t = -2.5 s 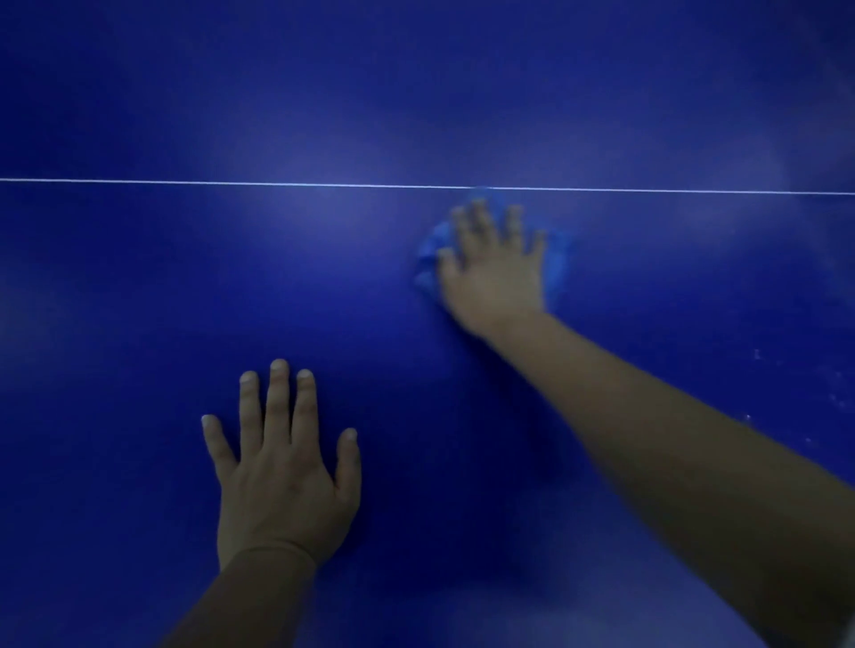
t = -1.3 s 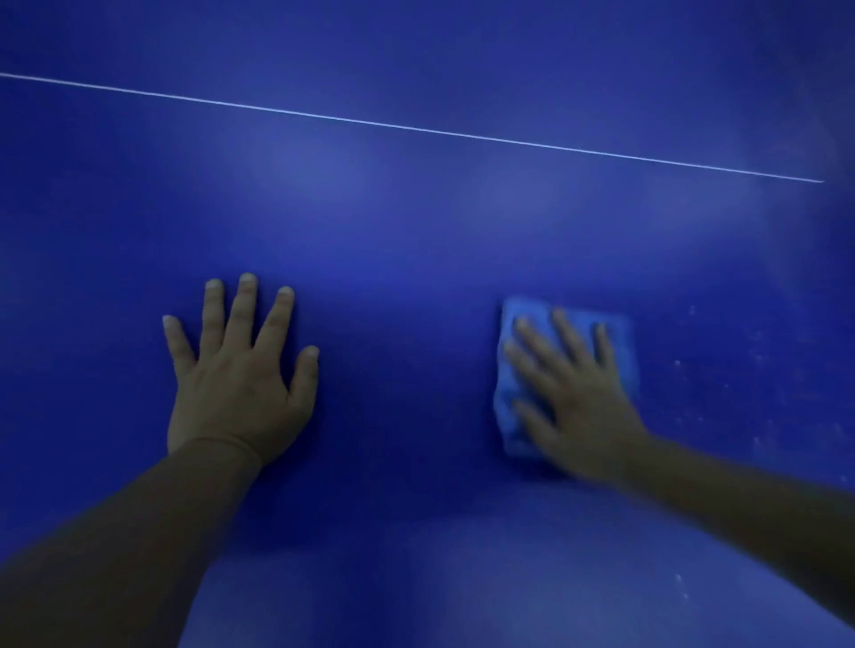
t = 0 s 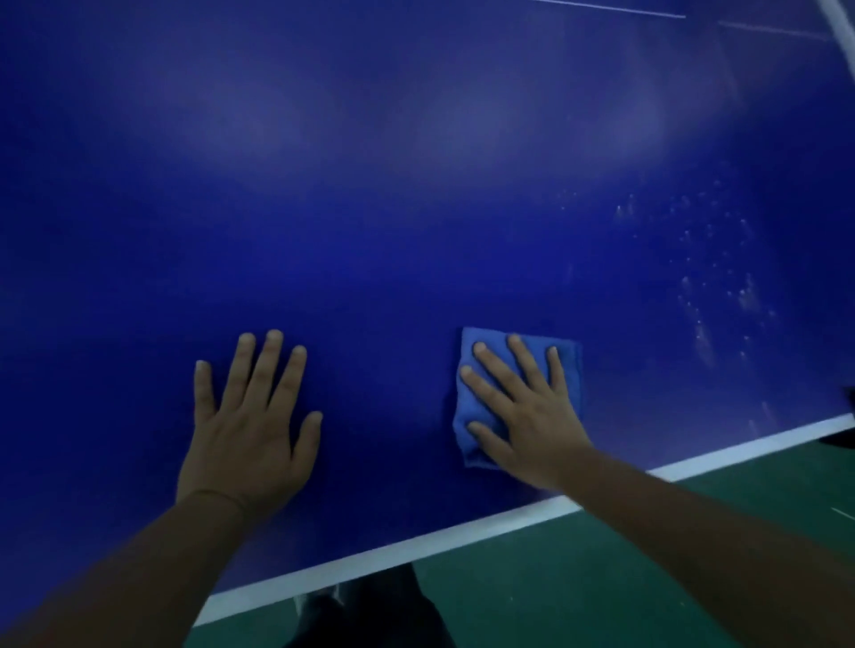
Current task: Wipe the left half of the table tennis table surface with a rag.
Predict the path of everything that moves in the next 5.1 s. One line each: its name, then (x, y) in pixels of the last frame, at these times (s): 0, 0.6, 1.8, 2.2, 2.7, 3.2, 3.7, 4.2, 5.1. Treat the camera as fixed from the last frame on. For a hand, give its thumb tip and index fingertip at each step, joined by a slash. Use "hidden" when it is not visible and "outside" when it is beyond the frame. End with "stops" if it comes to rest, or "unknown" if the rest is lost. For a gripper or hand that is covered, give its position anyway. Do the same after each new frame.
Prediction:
blue cleaning rag: (518, 398) (544, 443) (642, 412) (427, 249) (553, 386) (572, 388) (544, 258) (537, 223) (559, 103)
left hand: (314, 414)/(294, 356) (306, 405)/(290, 345) (388, 370)/(361, 317) (383, 373)/(360, 324) (385, 376)/(360, 325) (381, 367)/(358, 319) (458, 266)/(426, 222) (463, 257)/(430, 218) (471, 155)/(435, 122)
right hand: (472, 420)/(465, 368) (495, 443)/(514, 393) (604, 386)/(629, 356) (385, 248)/(395, 208) (511, 374)/(531, 336) (526, 381)/(543, 337) (509, 278)/(491, 235) (510, 256)/(485, 216) (527, 86)/(536, 62)

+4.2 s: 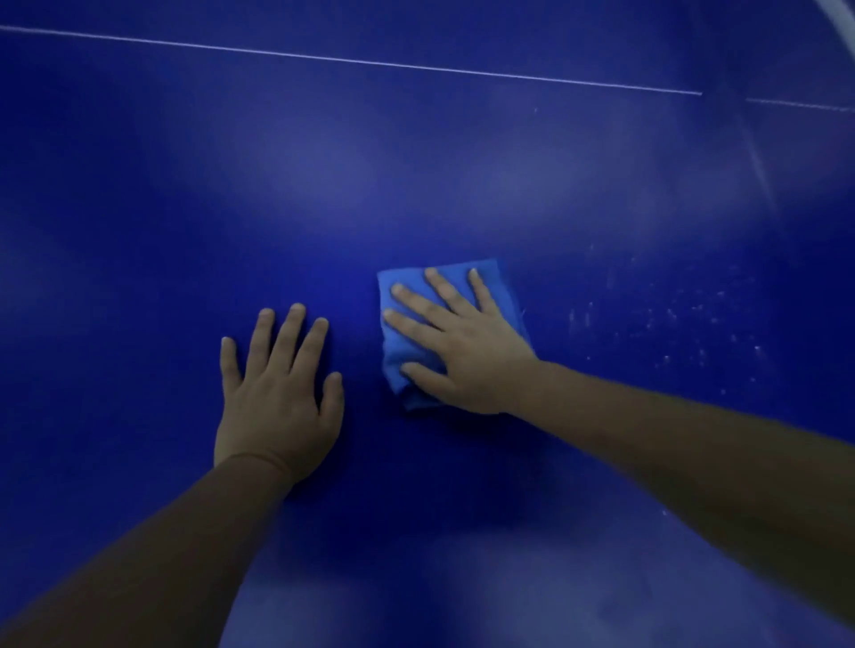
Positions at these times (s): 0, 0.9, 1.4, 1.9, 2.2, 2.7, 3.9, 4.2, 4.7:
blue cleaning rag: (452, 333) (516, 188) (456, 154) (550, 150) (518, 97) (559, 153) (595, 298) (616, 536) (550, 568)
left hand: (332, 372)/(314, 317) (374, 248)/(349, 207) (374, 260)/(350, 227) (376, 260)/(350, 226) (376, 257)/(350, 223) (375, 257)/(349, 224) (376, 260)/(353, 220) (382, 453)/(374, 383) (381, 516)/(381, 441)
right hand: (408, 371)/(391, 317) (473, 170)/(495, 142) (416, 137)/(440, 110) (513, 115)/(548, 104) (476, 86)/(492, 66) (520, 164)/(514, 131) (544, 294)/(558, 252) (550, 535)/(558, 466) (482, 546)/(520, 488)

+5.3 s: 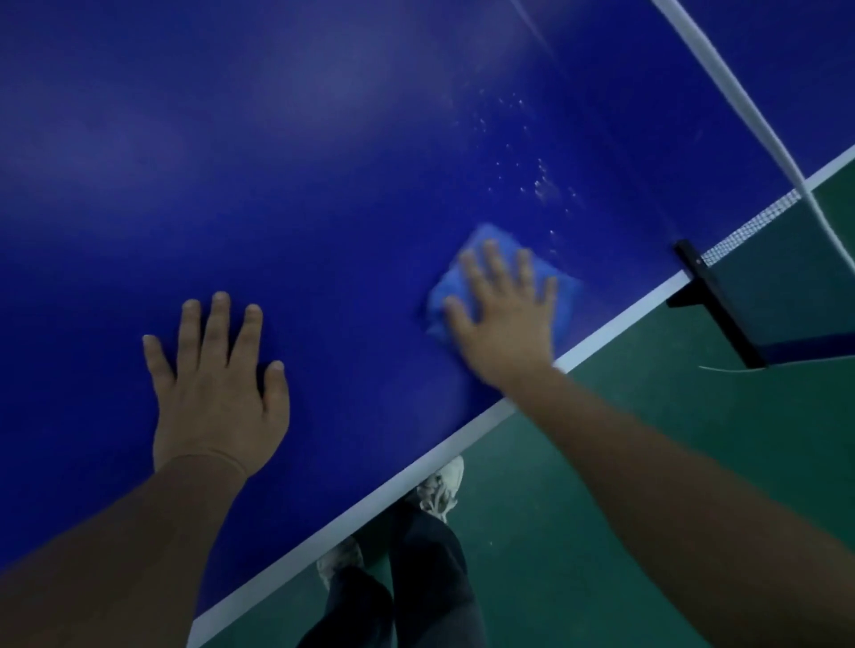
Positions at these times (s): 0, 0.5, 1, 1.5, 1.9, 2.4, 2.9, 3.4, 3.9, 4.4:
blue cleaning rag: (502, 299) (497, 287) (522, 267) (459, 168) (456, 211) (408, 122) (344, 16) outside outside outside
left hand: (272, 360)/(243, 309) (272, 362)/(245, 313) (271, 363)/(244, 314) (275, 364)/(249, 316) (271, 335)/(243, 312) (288, 120)/(242, 79) (293, 113)/(254, 87) (293, 136)/(257, 111) stops
right hand: (451, 298)/(467, 255) (448, 289)/(459, 245) (472, 266)/(486, 225) (418, 192)/(409, 151) (439, 256)/(399, 218) (381, 154)/(349, 118) (306, 27)/outside outside outside outside

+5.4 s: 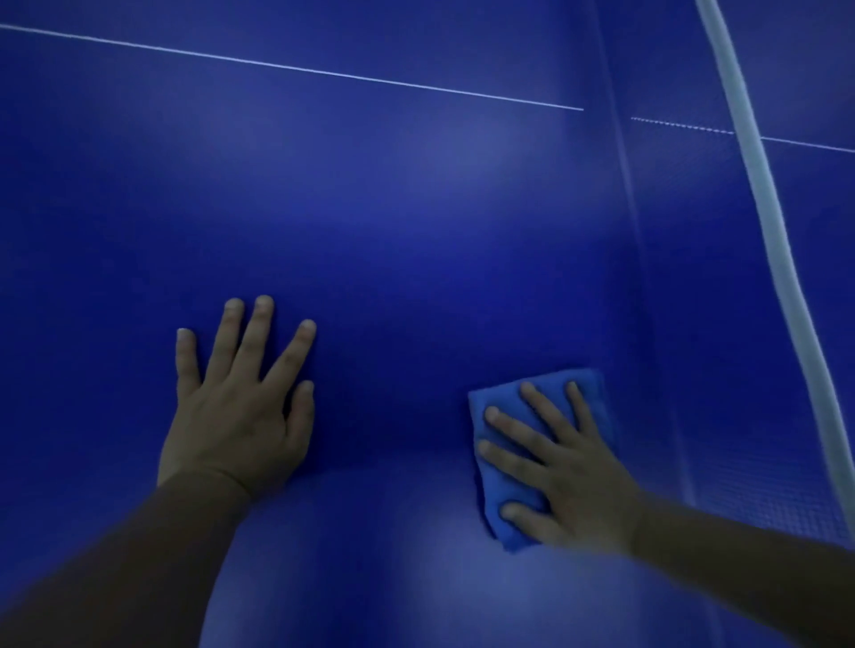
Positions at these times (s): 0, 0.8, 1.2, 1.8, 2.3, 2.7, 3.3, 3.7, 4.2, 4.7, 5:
blue cleaning rag: (544, 456) (576, 434) outside outside outside outside outside (660, 428) (644, 329) (648, 228) (571, 182)
left hand: (306, 383)/(301, 323) (312, 384)/(297, 318) outside/(343, 582) outside/(339, 586) outside/(338, 585) outside/(345, 587) (445, 458)/(434, 403) (449, 389)/(427, 321) (440, 389)/(422, 328) stops
right hand: (499, 499)/(476, 437) (518, 444)/(522, 373) outside outside outside outside/(617, 636) (644, 616)/(691, 585) (628, 394)/(681, 382) (614, 290)/(662, 277) (616, 186)/(650, 180) (533, 176)/(544, 131)

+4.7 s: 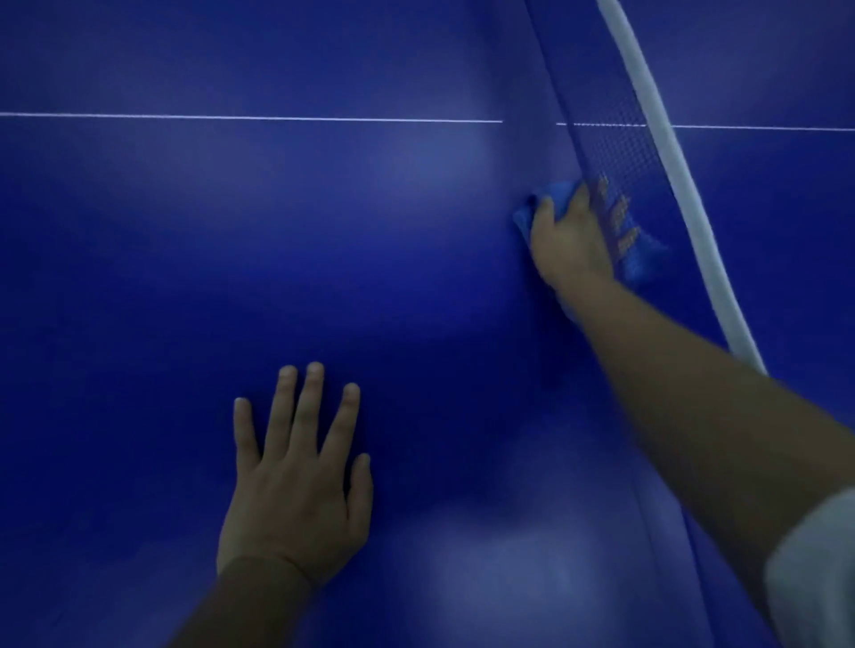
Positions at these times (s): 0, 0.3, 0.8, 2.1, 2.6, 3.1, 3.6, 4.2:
blue cleaning rag: (588, 240) (498, 202) (496, 162) (539, 236) (580, 533) (553, 540) (620, 357) (557, 592)
left hand: (358, 459)/(340, 390) (359, 458)/(342, 391) (359, 459)/(343, 393) (362, 456)/(342, 389) (362, 455)/(344, 387) (363, 451)/(347, 382) (366, 636)/(356, 539) (365, 638)/(356, 539)
right hand: (546, 201)/(585, 189) (454, 202)/(462, 152) (447, 153)/(466, 113) (498, 189)/(547, 172) (509, 513)/(553, 461) (489, 518)/(532, 461) (592, 317)/(622, 310) (508, 541)/(559, 499)

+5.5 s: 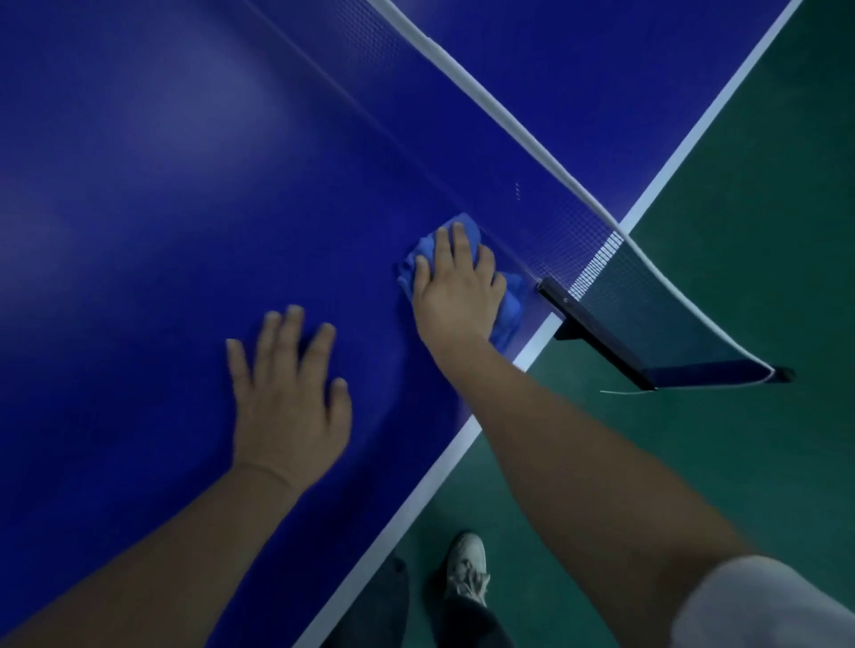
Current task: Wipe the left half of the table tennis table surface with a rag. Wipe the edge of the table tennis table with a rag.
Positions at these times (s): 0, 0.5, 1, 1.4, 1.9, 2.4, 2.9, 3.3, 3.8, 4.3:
blue cleaning rag: (461, 285) (549, 342) (559, 384) (469, 391) (532, 406) (642, 496) (693, 509) (618, 483) (517, 372) (457, 461)
left hand: (332, 377)/(316, 327) (387, 421)/(370, 371) (389, 418)/(374, 369) (407, 373)/(386, 353) (483, 404)/(460, 394) (613, 567)/(589, 480) (673, 570)/(654, 513) (610, 519)/(572, 475) (509, 403)/(479, 417) (456, 477)/(430, 506)
right hand: (422, 260)/(446, 233) (532, 318)/(546, 294) (552, 346)/(551, 330) (471, 348)/(447, 313) (507, 347)/(476, 377) (605, 488)/(568, 493) (657, 542)/(624, 542) (618, 486)/(572, 491) (421, 410)/(372, 430) (421, 410)/(373, 434)

